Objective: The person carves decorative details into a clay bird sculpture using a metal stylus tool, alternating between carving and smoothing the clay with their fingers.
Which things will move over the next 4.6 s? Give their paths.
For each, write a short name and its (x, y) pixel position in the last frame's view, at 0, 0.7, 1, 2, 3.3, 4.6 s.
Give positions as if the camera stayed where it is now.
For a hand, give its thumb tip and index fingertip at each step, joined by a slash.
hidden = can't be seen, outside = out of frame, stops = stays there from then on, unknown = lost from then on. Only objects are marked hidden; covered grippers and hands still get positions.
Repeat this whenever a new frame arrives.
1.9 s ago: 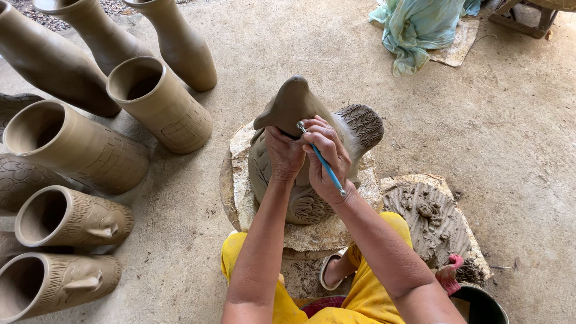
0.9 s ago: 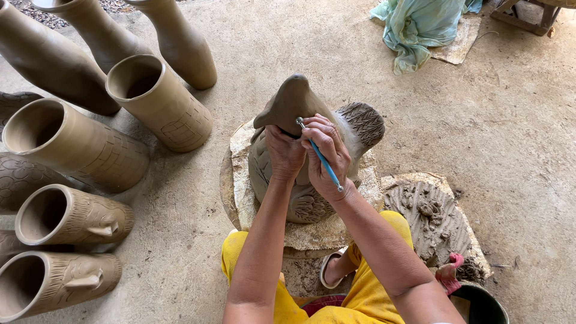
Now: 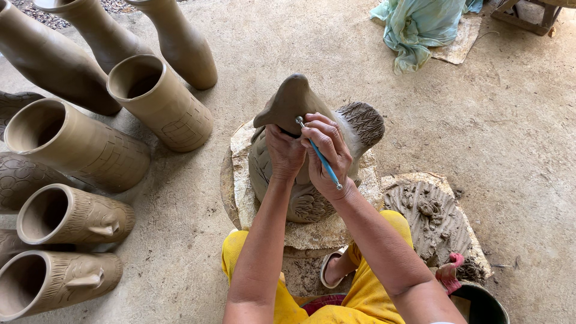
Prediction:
blue metal ball stylus: (320, 155) (318, 155) (322, 150) (316, 155) (320, 151) (386, 190)
left hand: (311, 125)/(285, 116) (310, 124)/(286, 115) (315, 130)/(283, 115) (308, 121)/(284, 113) (312, 123)/(286, 115) (257, 212)/(250, 212)
right hand: (300, 138)/(303, 130) (301, 133)/(302, 125) (302, 130)/(302, 123) (301, 133)/(301, 124) (297, 130)/(303, 123) (372, 164)/(375, 165)

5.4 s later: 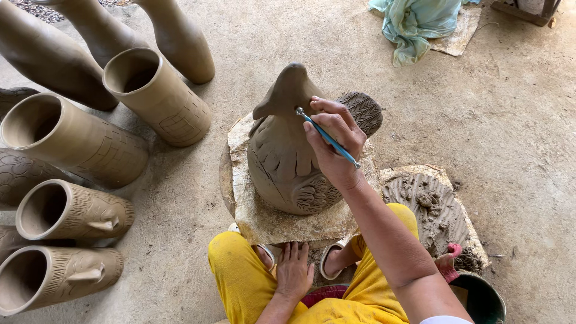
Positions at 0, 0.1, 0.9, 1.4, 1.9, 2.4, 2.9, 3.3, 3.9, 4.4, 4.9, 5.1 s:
clay bird sculpture: (295, 146) (295, 146) (295, 148) (298, 148) (306, 141) (305, 145) (305, 144) (307, 146) (302, 142) stops
blue metal ball stylus: (328, 138) (327, 138) (344, 125) (352, 114) (388, 134) (378, 150) (379, 159) (372, 175) (319, 180) (326, 168) (326, 157) (327, 154)
left hand: (313, 266)/(303, 243) (314, 267)/(306, 246) (320, 273)/(320, 263) (312, 274)/(308, 257) (294, 208)/(296, 205) (268, 100)/(283, 79) (280, 105)/(278, 76) (282, 107)/(282, 77) (286, 104)/(278, 78) (298, 111)/(277, 71) (305, 107)/(284, 80) (305, 105)/(282, 81)
right hand: (308, 123)/(313, 120) (307, 122)/(312, 119) (316, 109)/(323, 117) (332, 110)/(337, 117) (377, 126)/(376, 119) (369, 145)/(365, 133) (368, 150)/(365, 140) (361, 165)/(364, 159) (308, 172)/(313, 168) (317, 157)/(322, 154) (317, 147)/(322, 147) (319, 144)/(323, 143)

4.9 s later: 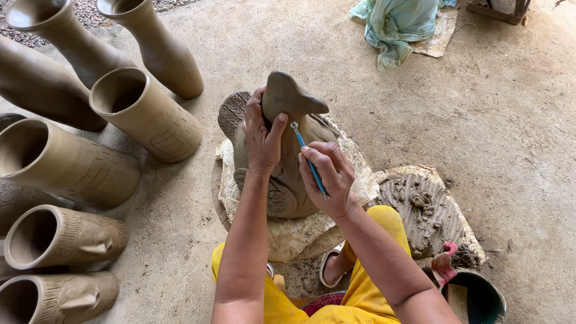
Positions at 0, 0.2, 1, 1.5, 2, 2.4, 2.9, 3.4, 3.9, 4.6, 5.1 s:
blue metal ball stylus: (311, 161) (312, 158) (314, 149) (313, 147) (312, 148) (312, 148) (310, 143) (309, 142) (312, 145) (337, 154) (313, 150)
left hand: (288, 113)/(267, 88) (289, 111)/(266, 89) (293, 116)/(260, 93) (263, 104)/(260, 86) (261, 97)/(271, 87) stops
right hand: (302, 152)/(305, 151) (303, 149)/(307, 148) (306, 142)/(309, 137) (305, 139)/(309, 136) (304, 140)/(307, 137) (305, 139)/(306, 134) (303, 134)/(306, 130) (299, 131)/(307, 131) (290, 138)/(306, 118) (330, 148)/(334, 143) (305, 140)/(307, 137)

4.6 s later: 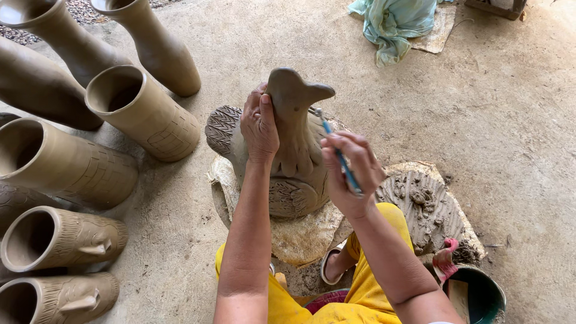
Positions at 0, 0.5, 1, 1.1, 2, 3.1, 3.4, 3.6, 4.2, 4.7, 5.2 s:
blue metal ball stylus: (339, 153) (324, 151) (321, 143) (323, 141) outside outside outside outside outside hidden outside
left hand: (264, 93)/(268, 85) (262, 92)/(268, 82) (262, 92)/(269, 82) (259, 95)/(254, 76) (257, 212)/(230, 219) (246, 222)/(233, 227) (247, 224)/(235, 230) (255, 232)/(241, 242) (255, 231)/(241, 241) (233, 218)/(233, 227) (232, 219)/(242, 228)
right hand: (332, 147)/(335, 142) (306, 139)/(309, 136) (300, 126)/(311, 135) (298, 125)/(315, 139) (472, 195)/(466, 202) (468, 205)/(464, 210) (444, 204)/(440, 204) (380, 212)/(367, 208) (387, 212)/(382, 208) (399, 212)/(395, 208) (419, 213)/(412, 208)

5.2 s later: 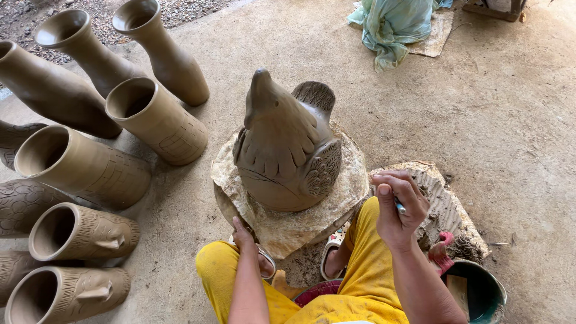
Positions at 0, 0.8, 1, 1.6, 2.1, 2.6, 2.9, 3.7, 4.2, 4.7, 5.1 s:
clay bird sculpture: (287, 148) (276, 144) (274, 146) (274, 147) (273, 145) (263, 137) stops
blue metal ball stylus: hidden hidden hidden hidden (355, 203) (336, 186) (301, 189) stops
pottery turntable covered with a sack: (289, 189) (280, 184) (280, 184) (285, 190) (282, 186) (275, 178) stops
left hand: (231, 213)/(241, 224) (277, 231)/(259, 239) (241, 238)/(242, 240) (265, 234)/(258, 246) (278, 233)/(287, 234) (278, 241)/(283, 242) (299, 264)/(306, 267) (307, 266)/(288, 239) stops
right hand: (381, 184)/(377, 180) (357, 180)/(354, 178) (361, 180)/(359, 179) (378, 181)/(374, 180) (383, 186)/(367, 178) (335, 184)/(347, 174) (328, 197)/(341, 187) (274, 125)/(295, 96) (272, 131)/(292, 102) stops

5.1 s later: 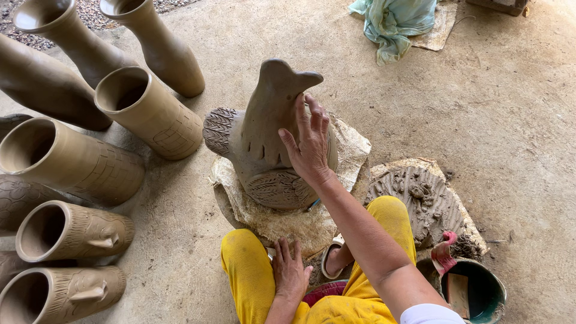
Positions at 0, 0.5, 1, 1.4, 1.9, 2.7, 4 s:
left hand: (312, 268)/(294, 239) (312, 268)/(294, 239) (314, 268)/(295, 238) (310, 265)/(295, 235) (294, 259)/(291, 256) (205, 298)/(190, 290) (263, 252)/(236, 240)
right hand: (284, 128)/(303, 97) (293, 127)/(303, 109) (322, 104)/(336, 78) (353, 125)/(354, 117) (323, 221)/(318, 207) (431, 181)/(432, 185) (445, 217)/(452, 212)

